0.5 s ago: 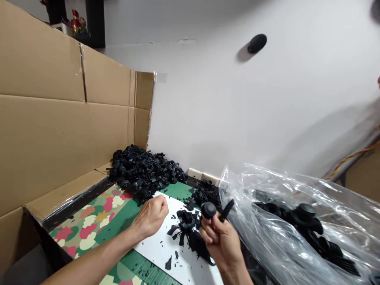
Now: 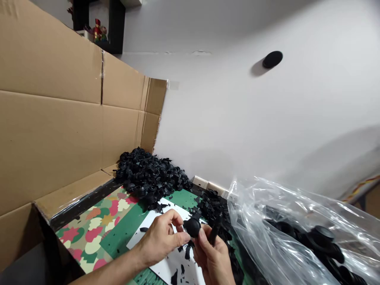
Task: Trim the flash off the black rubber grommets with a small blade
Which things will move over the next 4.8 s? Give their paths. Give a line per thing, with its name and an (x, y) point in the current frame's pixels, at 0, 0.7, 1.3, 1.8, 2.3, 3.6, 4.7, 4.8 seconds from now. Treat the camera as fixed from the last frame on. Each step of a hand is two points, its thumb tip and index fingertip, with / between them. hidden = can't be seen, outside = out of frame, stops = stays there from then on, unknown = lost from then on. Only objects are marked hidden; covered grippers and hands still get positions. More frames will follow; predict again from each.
black-handled trimming tool: (214, 234) (212, 237) (208, 237) (204, 242) (206, 240) (299, 242) (218, 238) (216, 240)
black ribbed rubber grommet: (192, 227) (189, 230) (186, 231) (183, 234) (183, 231) hidden hidden hidden
black ribbed rubber grommet: hidden hidden hidden hidden hidden (197, 215) (186, 220) (186, 221)
left hand: (187, 236)/(182, 228) (188, 233)/(187, 230) (182, 231)/(185, 228) (185, 246)/(187, 228) (182, 237)/(179, 225) (200, 228)/(199, 223) (189, 227)/(181, 217) (188, 228)/(182, 218)
right hand: (199, 226)/(196, 236) (195, 231)/(191, 240) (191, 232)/(188, 240) (189, 232)/(186, 243) (189, 234)/(185, 242) (267, 225)/(269, 222) (197, 225)/(197, 227) (198, 226)/(196, 228)

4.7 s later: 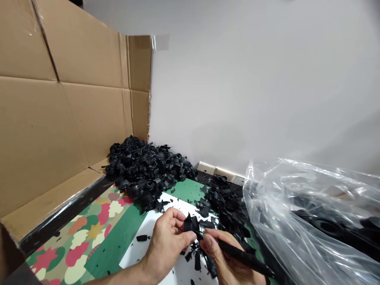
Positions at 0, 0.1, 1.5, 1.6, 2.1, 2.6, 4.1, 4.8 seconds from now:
black-handled trimming tool: (235, 253) (234, 258) (218, 235) (250, 230) (229, 235) (209, 240) (229, 235) (224, 240)
black ribbed rubber grommet: (191, 226) (190, 228) (191, 256) (195, 266) (184, 223) (187, 227) (189, 223) (190, 230)
left hand: (194, 236)/(184, 223) (194, 237)/(185, 224) (193, 264)/(197, 265) (201, 272)/(203, 266) (184, 207)/(183, 214) (187, 211)/(185, 225) (183, 226)/(193, 216) (183, 232)/(196, 222)
right hand: (205, 237)/(205, 236) (207, 237)/(204, 239) (213, 227)/(217, 244) (231, 219)/(231, 233) (214, 226)/(213, 234) (193, 233)/(192, 221) (212, 226)/(208, 226) (204, 229)/(200, 240)

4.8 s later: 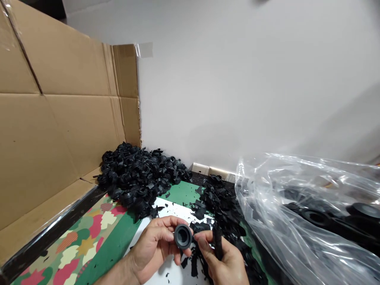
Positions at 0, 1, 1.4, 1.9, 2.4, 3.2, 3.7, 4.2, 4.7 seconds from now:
black-handled trimming tool: (218, 243) (214, 243) (214, 245) (213, 242) (244, 237) (231, 253) (258, 250) (229, 255) (254, 254)
black ribbed rubber grommet: (183, 236) (182, 235) (186, 241) (185, 240) (180, 241) (179, 243) (181, 245) (180, 245) (183, 252)
left hand: (176, 239)/(188, 228) (186, 241)/(185, 226) (188, 251)/(191, 235) (182, 242)/(185, 235) (180, 242)/(186, 240) (181, 245)/(187, 243) (182, 246)/(188, 246) (184, 249)/(189, 246) (186, 255)/(189, 253)
right hand: (197, 234)/(195, 245) (193, 238)/(191, 241) (192, 242)/(193, 249) (190, 239)/(191, 248) (232, 236)/(220, 229) (203, 247)/(203, 244) (223, 234)/(224, 232) (205, 250)/(205, 247) (222, 237)/(220, 235)

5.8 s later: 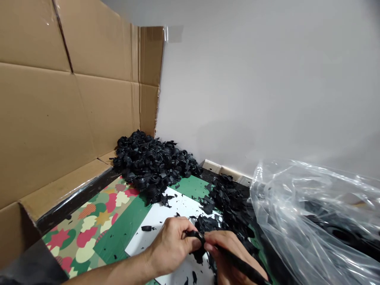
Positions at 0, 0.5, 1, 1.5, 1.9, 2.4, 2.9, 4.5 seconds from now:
black-handled trimming tool: (237, 262) (261, 241) (227, 230) (224, 233) (223, 234) (214, 231) (218, 231) (220, 227)
black ribbed rubber grommet: (193, 237) (191, 235) (193, 231) (200, 230) (199, 230) (194, 227) stops
left hand: (198, 245)/(200, 243) (195, 246)/(196, 236) (194, 242)/(196, 229) (198, 236)/(199, 223) (197, 233)/(197, 222) (197, 212)/(188, 227) (200, 242)/(203, 223) (196, 231)/(197, 229)
right hand: (215, 240)/(211, 240) (231, 232)/(229, 233) (210, 230)/(207, 233) (204, 230)/(208, 242) (205, 228)/(208, 242) (195, 233)/(197, 236) (201, 229)/(201, 238) (208, 225)/(204, 233)

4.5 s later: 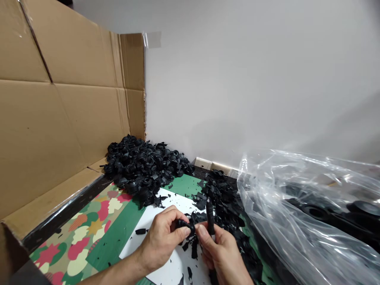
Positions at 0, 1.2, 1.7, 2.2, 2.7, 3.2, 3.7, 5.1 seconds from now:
black-handled trimming tool: (211, 222) (231, 237) (255, 225) (238, 237) (232, 240) (250, 240) (236, 232) (236, 235)
left hand: (188, 228)/(189, 227) (185, 231)/(190, 229) (187, 230)/(191, 227) (186, 230)/(189, 228) (185, 230)/(189, 229) stops
right hand: (199, 221)/(197, 231) (204, 233)/(203, 234) (237, 216)/(230, 217) (214, 233)/(208, 230) (208, 237)/(204, 233) (221, 225)/(218, 222) (220, 228)/(214, 226) (216, 232)/(210, 230)

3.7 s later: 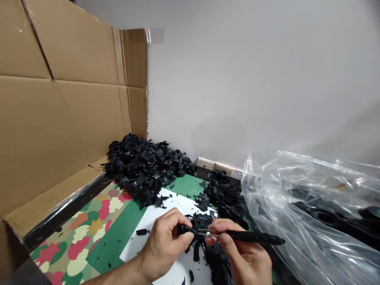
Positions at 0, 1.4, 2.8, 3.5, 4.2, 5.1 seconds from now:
black-handled trimming tool: (241, 236) (241, 239) (248, 230) (241, 247) (253, 243) (210, 235)
right hand: (223, 231)/(217, 229) (220, 235)/(213, 233) (226, 225)/(219, 226) (215, 242)/(210, 236) (226, 229)/(222, 227) (198, 231)/(195, 239)

